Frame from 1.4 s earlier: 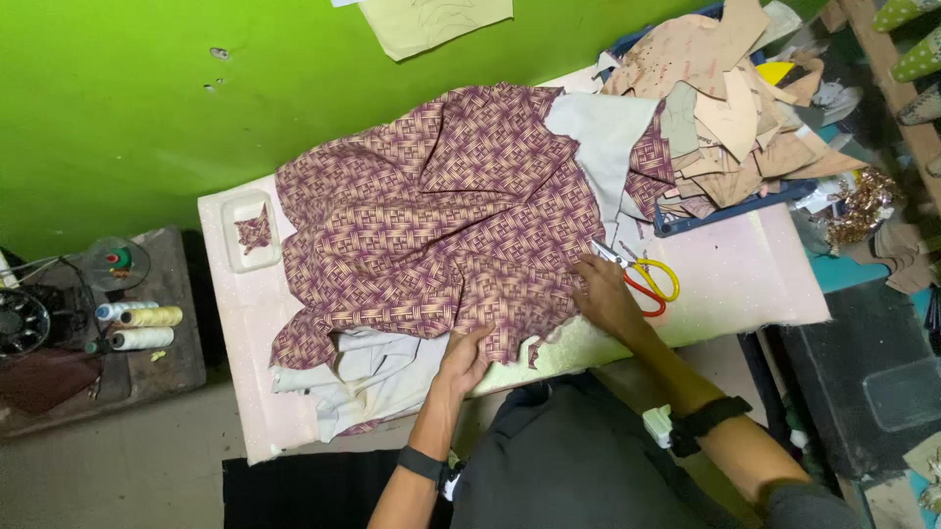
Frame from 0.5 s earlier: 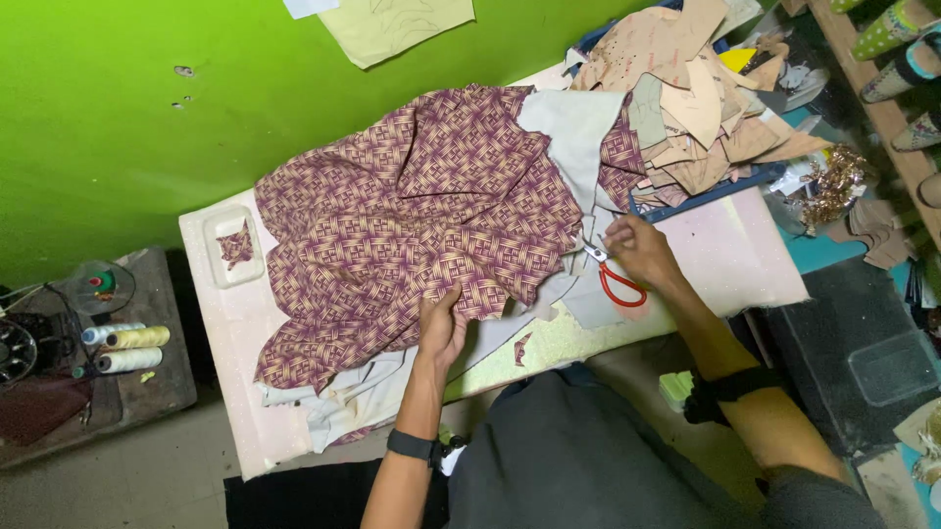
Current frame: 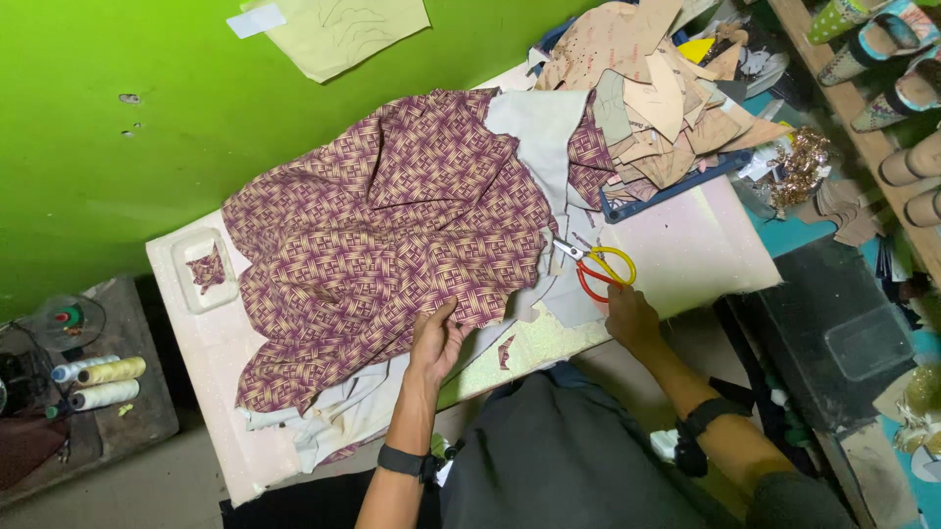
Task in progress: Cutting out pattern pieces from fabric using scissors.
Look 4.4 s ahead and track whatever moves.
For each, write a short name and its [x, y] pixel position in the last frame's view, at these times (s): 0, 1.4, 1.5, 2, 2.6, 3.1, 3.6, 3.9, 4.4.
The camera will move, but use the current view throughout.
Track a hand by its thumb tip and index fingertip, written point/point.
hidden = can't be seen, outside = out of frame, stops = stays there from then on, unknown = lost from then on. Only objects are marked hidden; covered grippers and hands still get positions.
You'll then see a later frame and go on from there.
small pink pattern template: hidden [481, 308] [481, 308] [496, 295] [490, 310] stops
left hand: [454, 298]/[459, 286] [452, 304]/[459, 296] [452, 304]/[458, 297] [458, 307]/[460, 299] [456, 301]/[454, 301] [481, 314]/[456, 298] stops
right hand: [614, 310]/[614, 291] [494, 308]/[484, 287] [497, 308]/[480, 286] [504, 293]/[506, 272] [501, 305]/[507, 288] [499, 311]/[505, 295] [508, 291]/[520, 284] [513, 296]/[503, 285] [504, 294]/[502, 286]

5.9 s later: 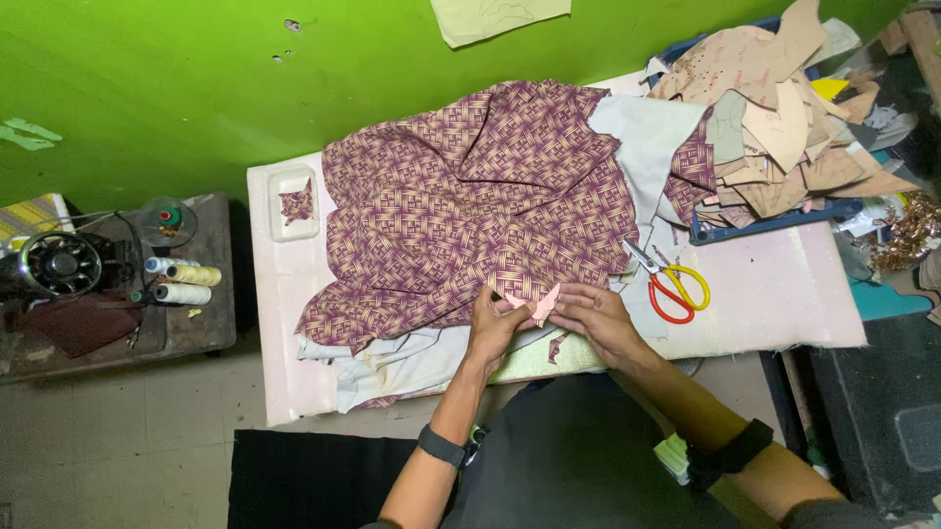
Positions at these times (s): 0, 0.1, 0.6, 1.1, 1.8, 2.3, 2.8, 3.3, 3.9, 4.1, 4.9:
left hand: [534, 305]/[518, 285] [536, 302]/[518, 275] [542, 299]/[530, 279] [545, 303]/[542, 293] [532, 288]/[537, 295] [517, 281]/[526, 290] [512, 281]/[522, 288] [539, 297]/[518, 276] [537, 292]/[522, 282] [537, 293]/[522, 282] [542, 306]/[519, 278]
right hand: [563, 307]/[558, 289] [562, 301]/[560, 287] [564, 291]/[566, 284] [566, 289]/[569, 280] [571, 286]/[577, 273] [575, 284]/[577, 277] [578, 282]/[576, 278] [568, 284]/[567, 284] [566, 288]/[569, 286] [567, 288]/[569, 285] [571, 287]/[582, 269]

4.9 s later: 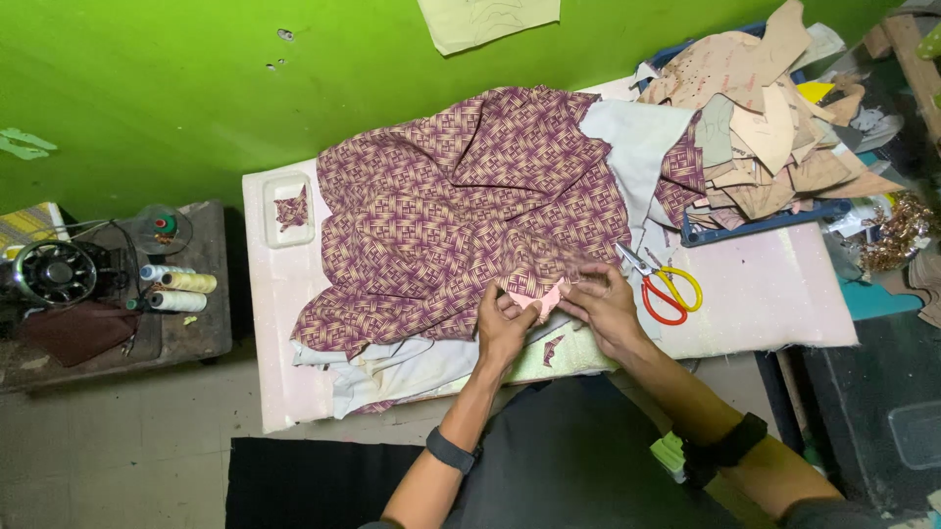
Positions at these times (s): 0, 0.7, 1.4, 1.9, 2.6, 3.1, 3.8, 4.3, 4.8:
scissors with red and yellow handles: [659, 284] [659, 284] [659, 284] [660, 281] [678, 323] [608, 353] [593, 344] stops
left hand: [539, 307]/[516, 279] [553, 316]/[556, 298] [554, 317]/[560, 297] [551, 317]/[555, 295] [556, 302]/[558, 280] [542, 291]/[538, 269] [548, 294]/[542, 273] [549, 295]/[546, 279] [550, 297]/[549, 280]
right hand: [568, 288]/[580, 270] [571, 292]/[589, 273] [612, 293]/[619, 282] [670, 300]/[677, 280] [645, 350]/[653, 338] [605, 364]/[605, 373] [590, 353]/[582, 363] stops

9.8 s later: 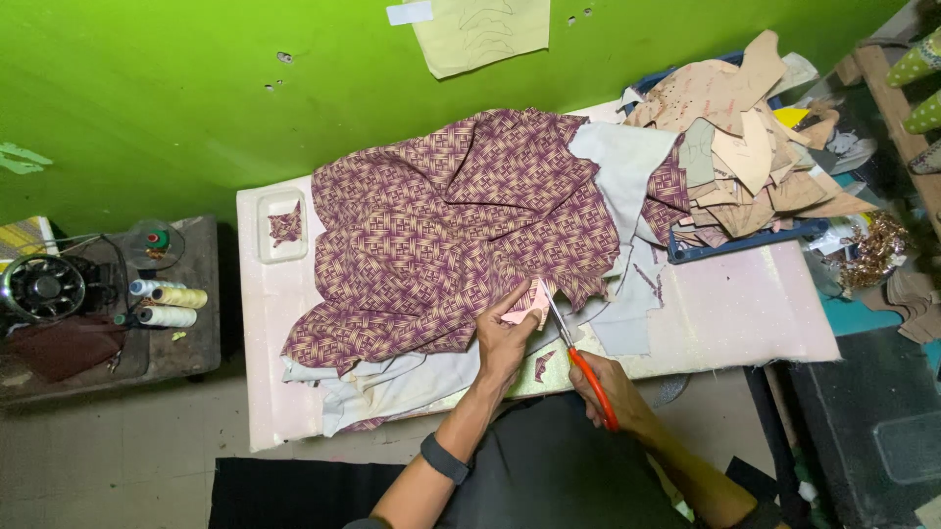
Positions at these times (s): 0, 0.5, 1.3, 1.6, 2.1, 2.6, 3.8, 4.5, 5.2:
purple and beige patterned fabric: [459, 235] [455, 236] [456, 233] [456, 234] [457, 234] [456, 236] [459, 230] [482, 214] [472, 219]
scissors with red and yellow handles: [578, 357] [574, 356] [576, 355] [575, 356] [572, 355] [574, 355] [619, 361] [631, 258] [567, 288]
small pink pattern template: [532, 304] [530, 305] [535, 307] [536, 308] [537, 308] [536, 308] [519, 307] [565, 303] [545, 331]
left hand: [539, 313]/[530, 279] [540, 313]/[531, 280] [541, 315]/[540, 292] [543, 317]/[541, 292] [545, 314]/[543, 289] [543, 316]/[542, 292] [521, 320]/[530, 295] [562, 321]/[582, 291] [548, 343]/[522, 277]
right hand: [571, 365]/[574, 383] [570, 363]/[575, 385] [578, 362]/[570, 383] [571, 360]/[570, 383] [569, 360]/[567, 385] [573, 357]/[572, 385] [617, 369]/[627, 387] [603, 290]/[609, 273] [566, 317]/[561, 291]

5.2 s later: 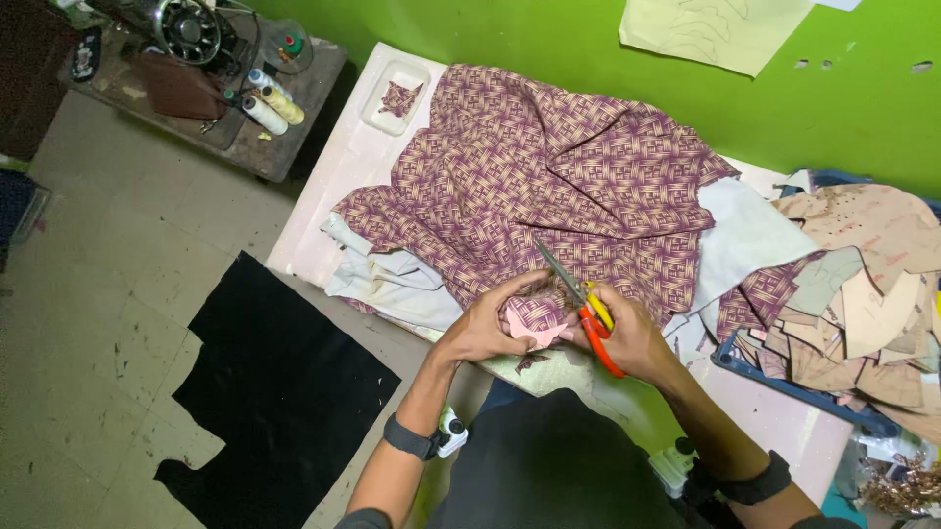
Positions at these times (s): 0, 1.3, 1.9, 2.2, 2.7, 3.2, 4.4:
scissors with red and yellow handles: [585, 310] [610, 308] [631, 270] [618, 271] [633, 333] [624, 369] [621, 364]
small pink pattern template: [537, 332] [555, 335] [554, 286] [546, 286] [527, 279] [522, 279] [517, 276]
left hand: [531, 344]/[548, 274] [554, 350]/[570, 274] [562, 305]/[555, 297] [564, 301]/[559, 286] [546, 293]/[540, 271] [538, 288]/[532, 274] [538, 285]/[527, 259]
right hand: [565, 334]/[578, 309] [590, 334]/[602, 318] [592, 299]/[608, 288] [584, 302]/[602, 290] [624, 351]/[634, 341] [618, 376]/[628, 396] [619, 356]/[611, 396]

